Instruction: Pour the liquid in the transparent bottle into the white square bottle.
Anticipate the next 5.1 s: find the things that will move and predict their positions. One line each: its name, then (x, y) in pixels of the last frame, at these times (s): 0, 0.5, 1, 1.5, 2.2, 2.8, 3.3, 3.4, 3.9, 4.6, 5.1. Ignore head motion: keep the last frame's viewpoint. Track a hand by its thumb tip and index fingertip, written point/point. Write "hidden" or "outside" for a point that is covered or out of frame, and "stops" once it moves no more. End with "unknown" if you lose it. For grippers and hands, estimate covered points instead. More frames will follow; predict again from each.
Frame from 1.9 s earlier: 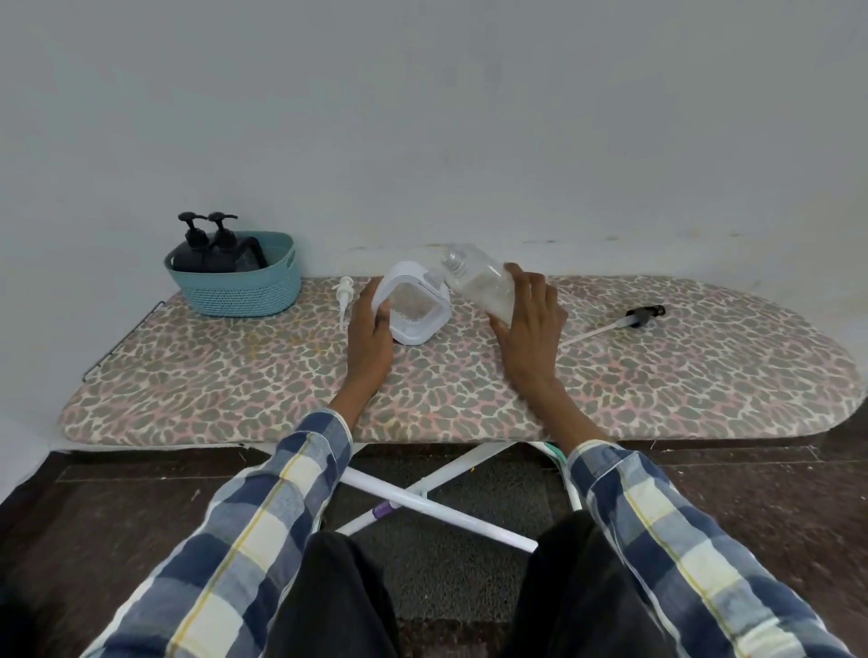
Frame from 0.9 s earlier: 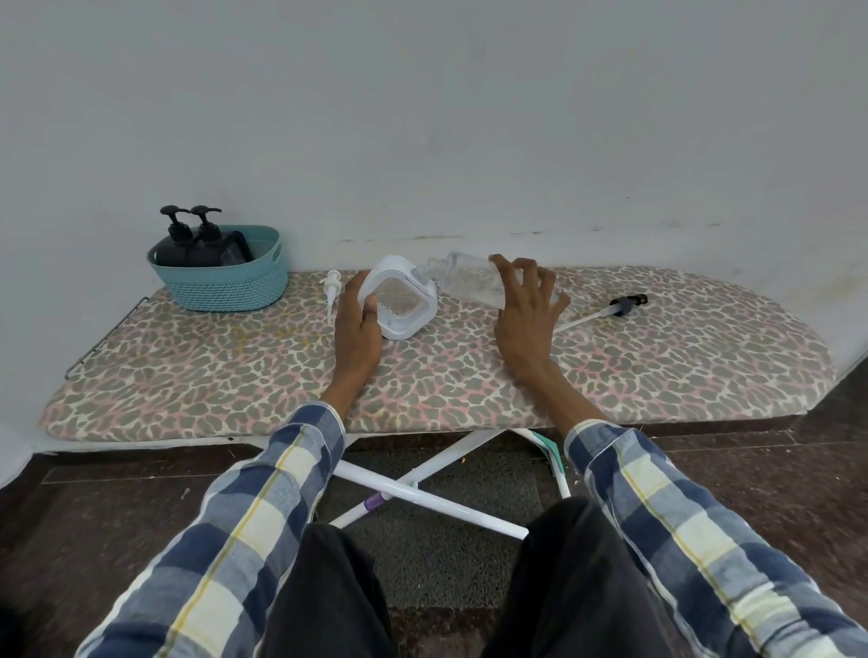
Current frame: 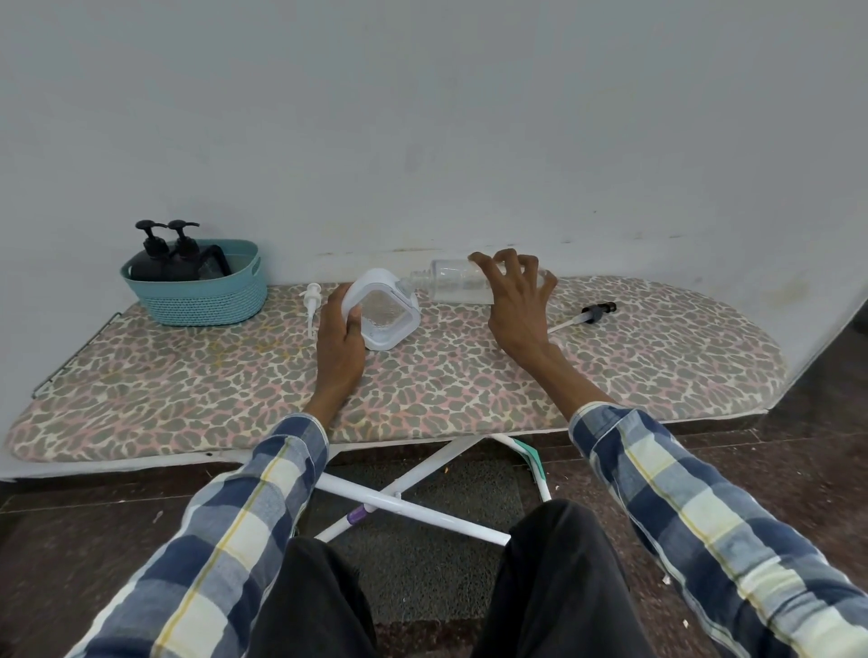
right hand: (524, 319)/(481, 261) (525, 316)/(480, 260) (525, 311)/(478, 257) (526, 308)/(477, 255) (526, 304)/(476, 252) stops

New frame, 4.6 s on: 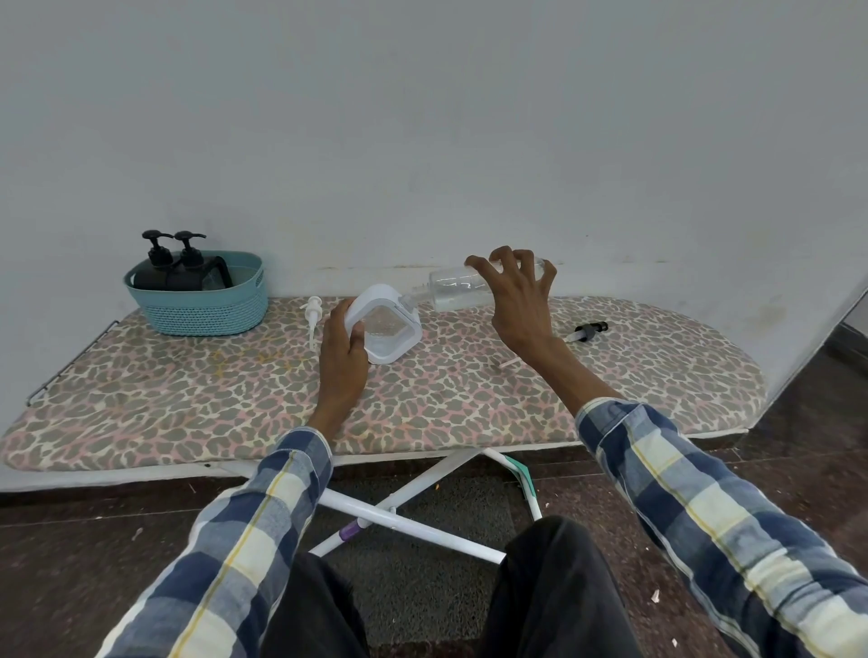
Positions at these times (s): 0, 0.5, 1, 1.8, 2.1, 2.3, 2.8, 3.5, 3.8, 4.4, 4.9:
right hand: (528, 317)/(478, 267) (527, 317)/(478, 269) (529, 318)/(479, 267) (530, 317)/(480, 268) (530, 315)/(480, 266) (529, 315)/(480, 267) (530, 313)/(479, 265) (528, 311)/(478, 263) (526, 317)/(480, 267) (462, 323)/(494, 281) (452, 319)/(498, 295)

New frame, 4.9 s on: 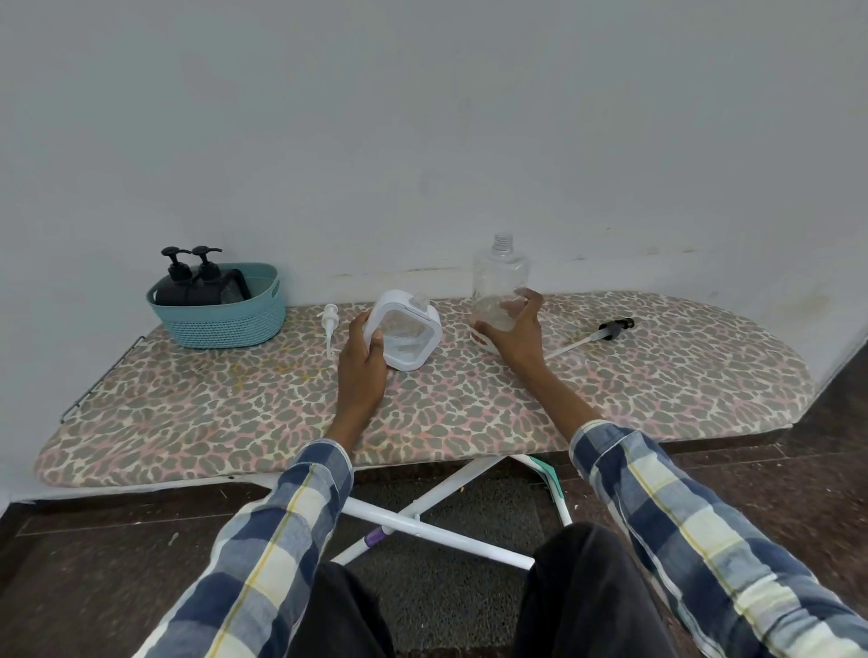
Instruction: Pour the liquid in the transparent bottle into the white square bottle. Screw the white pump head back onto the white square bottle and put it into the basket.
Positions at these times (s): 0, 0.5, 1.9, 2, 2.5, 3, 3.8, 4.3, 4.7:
white pump head: (330, 320) (330, 320) (340, 312) (345, 300) (347, 250) (358, 248) (401, 289) stops
left hand: (375, 335)/(371, 311) (369, 338)/(372, 326) (350, 314)/(333, 329) (354, 304)/(349, 326) (342, 246)/(359, 253) (362, 249)/(359, 247) (413, 299)/(399, 289) (380, 303)/(388, 287) (379, 310)/(392, 308)
right hand: (469, 323)/(516, 295) (436, 325)/(468, 305) (405, 336)/(423, 320) (404, 336)/(422, 320) (404, 336)/(422, 321) (404, 338)/(424, 323) (405, 337)/(426, 323) (411, 328)/(431, 311) (406, 300)/(401, 290)

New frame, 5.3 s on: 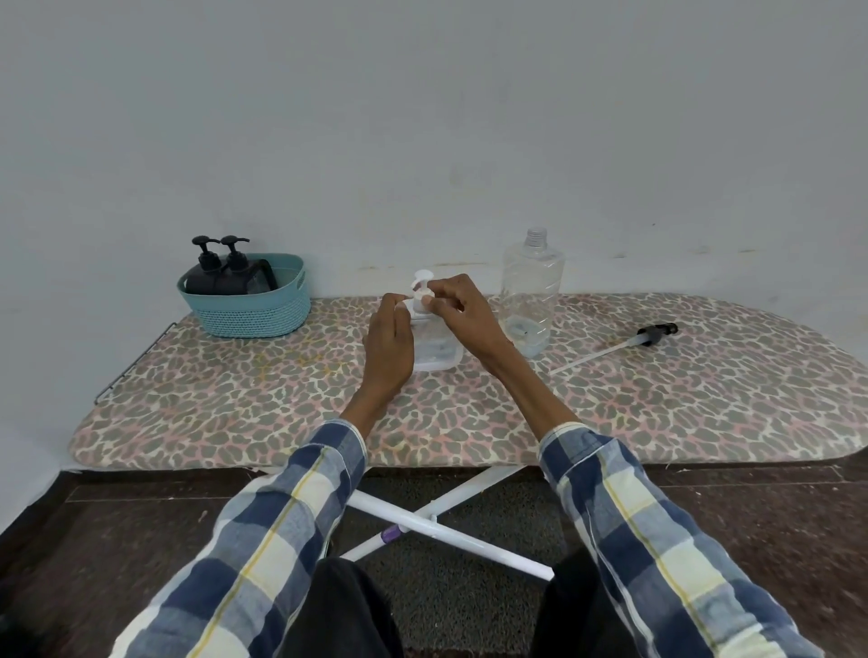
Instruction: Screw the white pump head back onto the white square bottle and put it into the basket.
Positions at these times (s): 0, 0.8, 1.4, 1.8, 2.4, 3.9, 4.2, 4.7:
white square bottle: (433, 339) (432, 340) (431, 340) (431, 339) (432, 340) (427, 340) (422, 338) (413, 341)
left hand: (398, 304)/(408, 315) (398, 304)/(409, 313) (400, 305)/(413, 313) (398, 307)/(411, 313) (397, 306)/(408, 312) (398, 304)/(407, 315) (397, 302)/(401, 314) (381, 315)/(386, 329)
right hand: (425, 299)/(425, 290) (419, 305)/(424, 301) (410, 309)/(422, 300) (417, 307)/(426, 297) (416, 307)/(421, 300) (417, 306)/(424, 305) (418, 307)/(424, 300) (398, 348)/(421, 294)

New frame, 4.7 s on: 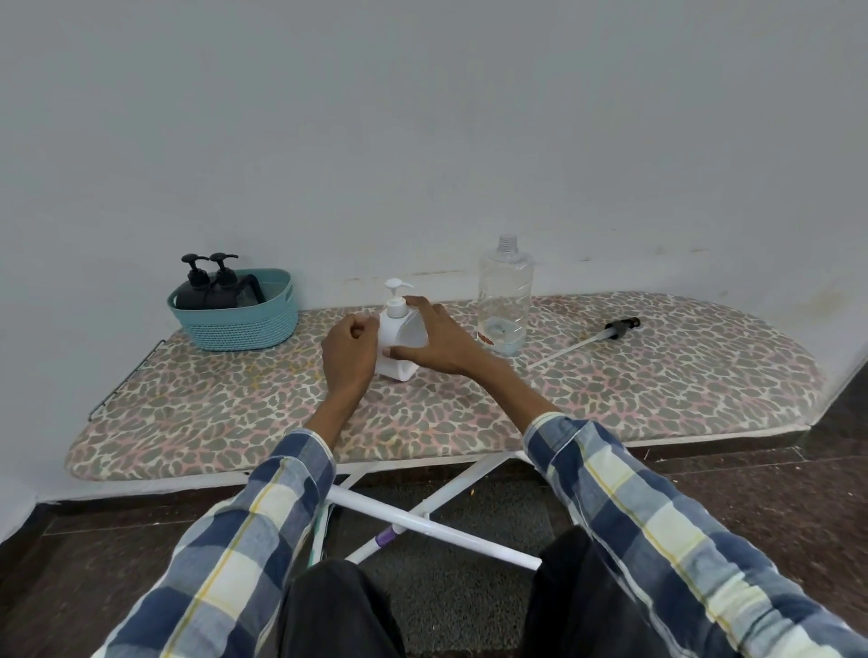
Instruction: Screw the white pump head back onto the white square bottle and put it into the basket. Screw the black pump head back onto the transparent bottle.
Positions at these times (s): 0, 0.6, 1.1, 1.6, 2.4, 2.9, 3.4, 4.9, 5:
transparent bottle: (505, 298) (505, 298) (505, 298) (505, 298) (505, 298) (505, 298) (505, 298) (455, 311) (458, 311)
white square bottle: (400, 343) (328, 290) (254, 267) (255, 295) stops
white pump head: (396, 297) (342, 245) (263, 223) (253, 269) stops
black pump head: (616, 330) (616, 330) (616, 330) (616, 330) (616, 330) (616, 330) (637, 324) (611, 266) (610, 258)
left hand: (369, 321)/(374, 334) (258, 338)/(223, 319) (269, 336)/(225, 312) (278, 341)/(226, 314) (279, 344)/(232, 325) (379, 335)/(366, 319) (525, 280)/(469, 256) (492, 293)/(452, 264) (494, 294)/(457, 265)
right hand: (386, 350)/(406, 299) (320, 296)/(352, 258) (250, 275)/(273, 239) (255, 302)/(261, 275) (301, 332)/(300, 302) (419, 321)/(402, 309) (609, 300)/(598, 303) (616, 261)/(604, 264) (618, 252)/(602, 256)

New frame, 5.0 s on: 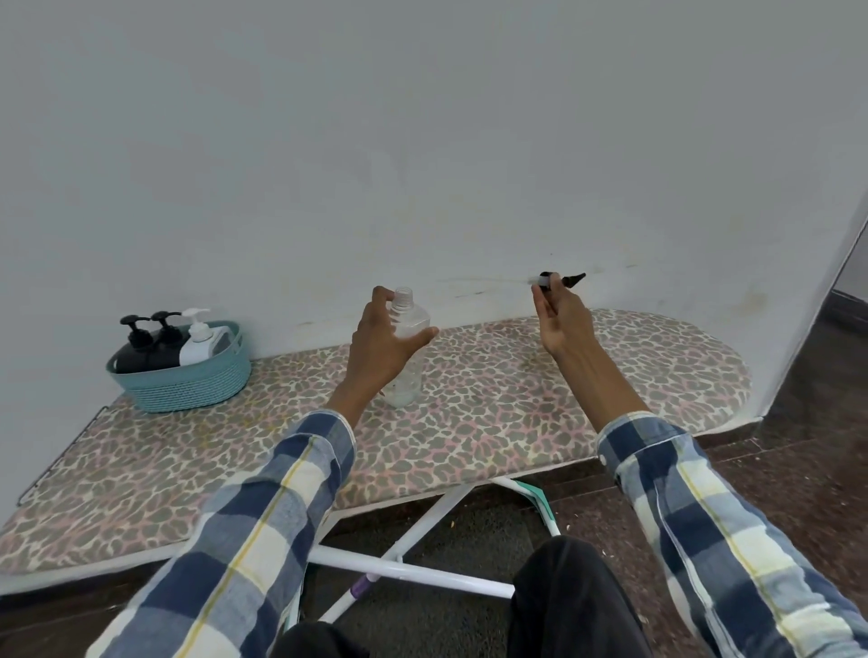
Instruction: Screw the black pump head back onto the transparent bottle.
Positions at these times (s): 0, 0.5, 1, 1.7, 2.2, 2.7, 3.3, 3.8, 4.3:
transparent bottle: (406, 347) (414, 347) (422, 348) (413, 347) (377, 351) stops
black pump head: (549, 281) (553, 272) (553, 249) (423, 263) (364, 293) stops
left hand: (437, 329)/(398, 304) (451, 333)/(413, 305) (458, 338)/(424, 306) (447, 333)/(409, 306) (393, 321)/(354, 314) (404, 320)/(368, 314) stops
right hand: (550, 277)/(537, 281) (552, 270)/(548, 273) (553, 252)/(553, 251) (424, 277)/(423, 258) (367, 304)/(359, 289) (368, 306)/(367, 288) (354, 305)/(372, 295) (347, 306)/(370, 297) (357, 303)/(359, 289)

